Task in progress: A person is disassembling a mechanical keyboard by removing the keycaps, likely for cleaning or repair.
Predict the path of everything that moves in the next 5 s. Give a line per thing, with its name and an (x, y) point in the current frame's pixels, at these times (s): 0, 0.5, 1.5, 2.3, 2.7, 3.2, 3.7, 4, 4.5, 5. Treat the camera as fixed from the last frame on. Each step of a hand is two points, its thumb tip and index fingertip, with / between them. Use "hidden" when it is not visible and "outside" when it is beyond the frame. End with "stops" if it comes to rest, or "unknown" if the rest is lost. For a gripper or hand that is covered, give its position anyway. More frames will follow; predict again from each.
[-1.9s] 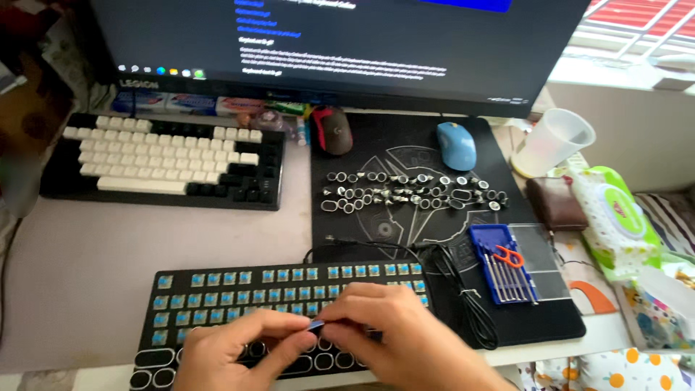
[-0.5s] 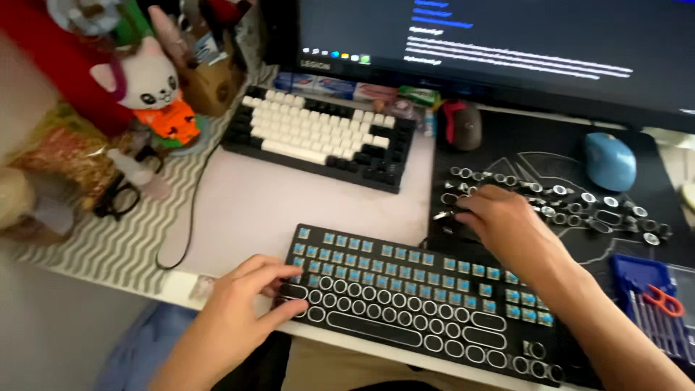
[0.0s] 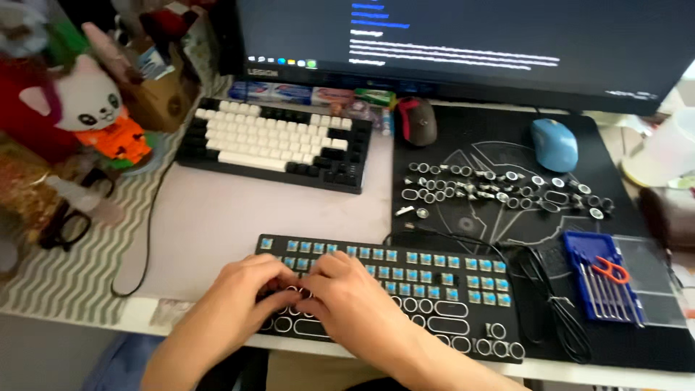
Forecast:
round black chrome-rimmed keycap: (298, 287) (300, 275) (449, 210) hidden hidden hidden hidden hidden hidden hidden
round black chrome-rimmed keycap: hidden hidden hidden (319, 298) (364, 257) (418, 208) (463, 211) hidden hidden hidden
round black chrome-rimmed keycap: hidden hidden hidden (333, 300) (402, 259) (480, 214) (468, 214) stops
left hand: (300, 297)/(297, 295) (298, 283)/(296, 291) (439, 212)/(440, 210) (322, 310)/(322, 299) (323, 295)/(314, 303) (441, 223)/(435, 219) (462, 212)/(459, 210) (451, 201)/(453, 197) (359, 308)/(356, 302) (358, 298)/(350, 303)
right hand: (297, 305)/(304, 294) (306, 293)/(313, 299) (448, 210)/(447, 205) (323, 314)/(331, 296) (328, 303)/(337, 301) (483, 220)/(479, 211) (472, 215)/(472, 212) (491, 210)/(483, 206) (367, 316)/(361, 294) (361, 296)/(373, 304)

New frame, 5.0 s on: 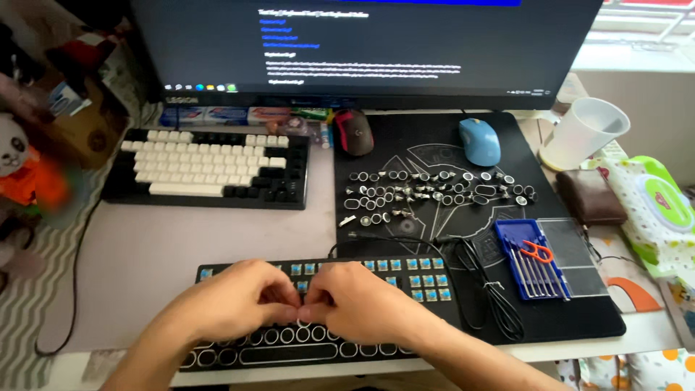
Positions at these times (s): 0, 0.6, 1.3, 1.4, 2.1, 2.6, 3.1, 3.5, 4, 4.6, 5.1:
round black chrome-rimmed keycap: (305, 307) (436, 210) (426, 214) (426, 214) hidden hidden hidden hidden hidden hidden hidden
round black chrome-rimmed keycap: hidden hidden (343, 313) (343, 313) (332, 313) (445, 215) (442, 213) hidden hidden hidden hidden
left hand: (300, 314)/(292, 320) (424, 214)/(419, 211) (338, 247)/(344, 247) (313, 285)/(320, 285) (319, 307)/(316, 316) (428, 218)/(421, 218) (436, 212)/(431, 213) (373, 230)/(375, 234) (356, 329)/(355, 315) (361, 294)/(359, 301) (465, 213)/(457, 208)
right hand: (304, 311)/(317, 317) (438, 212)/(437, 212) (446, 253)/(441, 250) (405, 298)/(402, 287) (327, 308)/(338, 310) (450, 219)/(445, 215) (446, 214)/(445, 212) (482, 244)/(475, 239) (363, 339)/(363, 317) (430, 262)/(426, 258) (468, 217)/(463, 213)

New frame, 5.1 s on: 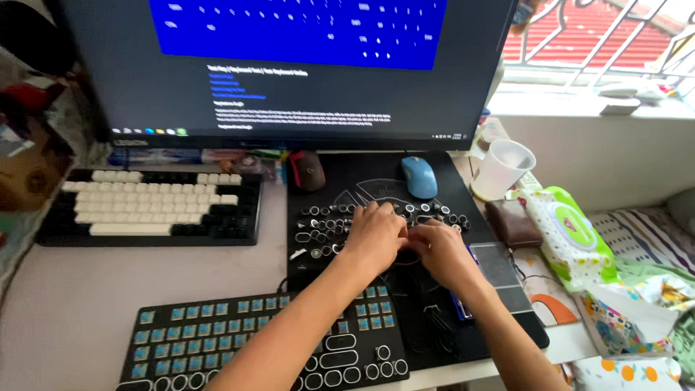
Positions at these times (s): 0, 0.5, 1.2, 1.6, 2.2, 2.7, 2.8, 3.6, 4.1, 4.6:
oblong black chrome-rimmed Enter keycap: (340, 341) (340, 341) (332, 349) (327, 345) (328, 341) (410, 262) (425, 247) (402, 243) (380, 250) (380, 250)
left hand: (406, 241)/(399, 236) (396, 235)/(392, 236) (317, 383)/(305, 323) (321, 389)/(303, 322) (313, 374)/(306, 323) (308, 355)/(308, 321) (313, 359)/(310, 320) (260, 376)/(262, 347) outside/(119, 388) (115, 389)/outside
right hand: (409, 244)/(404, 241) (408, 240)/(404, 236) (314, 367)/(316, 349) (315, 350)/(320, 352) (316, 349)/(318, 350) (375, 293)/(368, 296) (411, 259)/(397, 258) (412, 248)/(410, 242) (323, 385)/(322, 379) outside

